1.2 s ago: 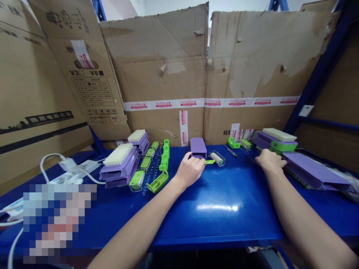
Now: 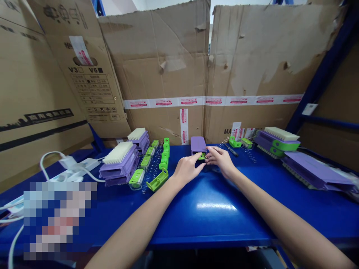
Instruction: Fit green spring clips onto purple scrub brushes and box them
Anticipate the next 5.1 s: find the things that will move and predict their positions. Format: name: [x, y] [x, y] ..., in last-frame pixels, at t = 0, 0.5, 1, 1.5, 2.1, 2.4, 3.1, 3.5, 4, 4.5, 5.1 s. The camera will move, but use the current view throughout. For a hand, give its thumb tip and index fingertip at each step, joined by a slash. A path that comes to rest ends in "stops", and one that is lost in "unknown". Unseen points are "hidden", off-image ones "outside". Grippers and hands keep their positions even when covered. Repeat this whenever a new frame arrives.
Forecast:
green plastic clip: [202, 157] [202, 159] [200, 160] [199, 159] [198, 158] [198, 154] [198, 161] [197, 159] [195, 158] stops
metal coil spring: [220, 146] [218, 147] [214, 149] [217, 150] [214, 153] [217, 152] [213, 155] stops
left hand: [203, 163]/[204, 154] [199, 159]/[201, 156] [207, 163]/[206, 159] [205, 163]/[205, 158] [202, 159]/[203, 155] [198, 156]/[198, 149] [203, 160]/[198, 160] [197, 159]/[196, 154] [200, 158]/[201, 158] [204, 160]/[202, 156] [200, 157]/[201, 152]
right hand: [207, 147]/[206, 148] [205, 153]/[204, 149] [208, 155]/[205, 148] [204, 155]/[203, 149] [203, 158]/[203, 154] [203, 156]/[205, 152] [201, 158]/[202, 155] stops

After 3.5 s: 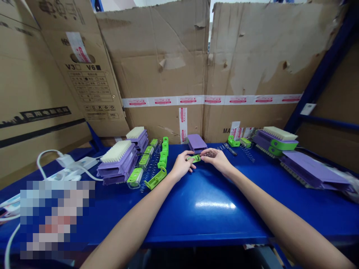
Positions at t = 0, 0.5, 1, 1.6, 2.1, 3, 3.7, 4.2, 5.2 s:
left hand: [196, 158]/[195, 153] [199, 157]/[200, 157] [203, 159]/[201, 155] [198, 156]/[199, 151] [198, 156]/[199, 151] [198, 164]/[198, 151] [199, 165]/[200, 156] [200, 165]/[200, 156] [198, 162]/[196, 156]
right hand: [200, 158]/[201, 155] [200, 158]/[202, 152] [203, 158]/[203, 151] [201, 158]/[202, 153] [199, 159]/[201, 156] [199, 163]/[198, 160] [199, 163]/[197, 161] [199, 163]/[198, 160] [201, 161]/[203, 159]

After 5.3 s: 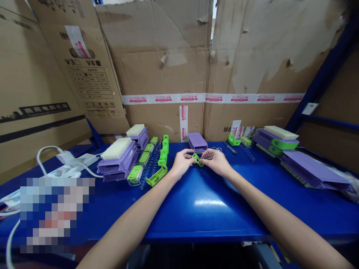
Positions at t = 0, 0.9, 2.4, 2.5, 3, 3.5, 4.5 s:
metal coil spring: [211, 153] [211, 153] [209, 154] [209, 154] [209, 155] [207, 155] [211, 160]
left hand: [197, 160]/[196, 152] [202, 165]/[198, 152] [200, 164]/[197, 152] [200, 164]/[197, 151] [197, 161]/[198, 152] [194, 161]/[198, 151] [197, 164]/[201, 155]
right hand: [200, 160]/[202, 158] [200, 161]/[201, 158] [197, 162]/[199, 159] [196, 162]/[199, 159] [196, 159]/[199, 158] [196, 160]/[197, 158] [198, 165]/[195, 160]

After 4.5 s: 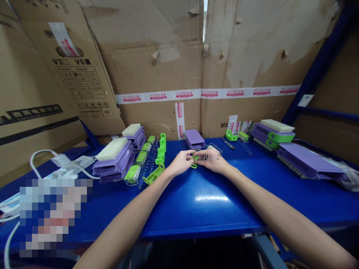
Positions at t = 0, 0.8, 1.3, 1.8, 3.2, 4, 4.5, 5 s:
green plastic clip: [195, 161] [193, 162] [193, 164] [193, 162] [194, 159] [197, 153] [201, 148] [208, 141]
metal coil spring: [208, 157] [205, 159] [203, 160] [204, 157] [201, 158] [205, 136] [194, 132] [199, 131]
left hand: [194, 161]/[198, 152] [200, 164]/[202, 156] [202, 167]/[204, 159] [192, 166]/[199, 155] [194, 162]/[196, 152] [198, 153]/[197, 147] [199, 151]/[193, 148] [197, 150]/[192, 144]

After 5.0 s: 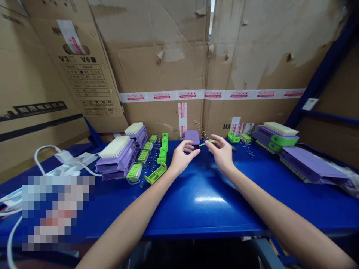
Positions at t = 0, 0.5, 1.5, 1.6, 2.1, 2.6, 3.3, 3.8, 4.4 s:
purple scrub brush: [192, 138] [192, 138] [194, 145] [196, 145] stops
green plastic clip: [211, 142] [211, 143] [220, 148] [215, 147] [201, 146] stops
metal coil spring: [201, 132] [201, 132] [207, 145] [203, 144] hidden hidden hidden hidden hidden
left hand: [199, 151]/[194, 144] [187, 157]/[188, 148] [187, 148]/[189, 148] [189, 149]/[191, 147] [191, 151]/[197, 143] stops
right hand: [205, 142]/[209, 136] [209, 141]/[214, 132] [213, 148]/[217, 131] [210, 149]/[212, 133] [205, 154]/[199, 146] [205, 153]/[201, 150] [201, 150]/[200, 150] [201, 151]/[197, 150] [200, 150]/[202, 152]

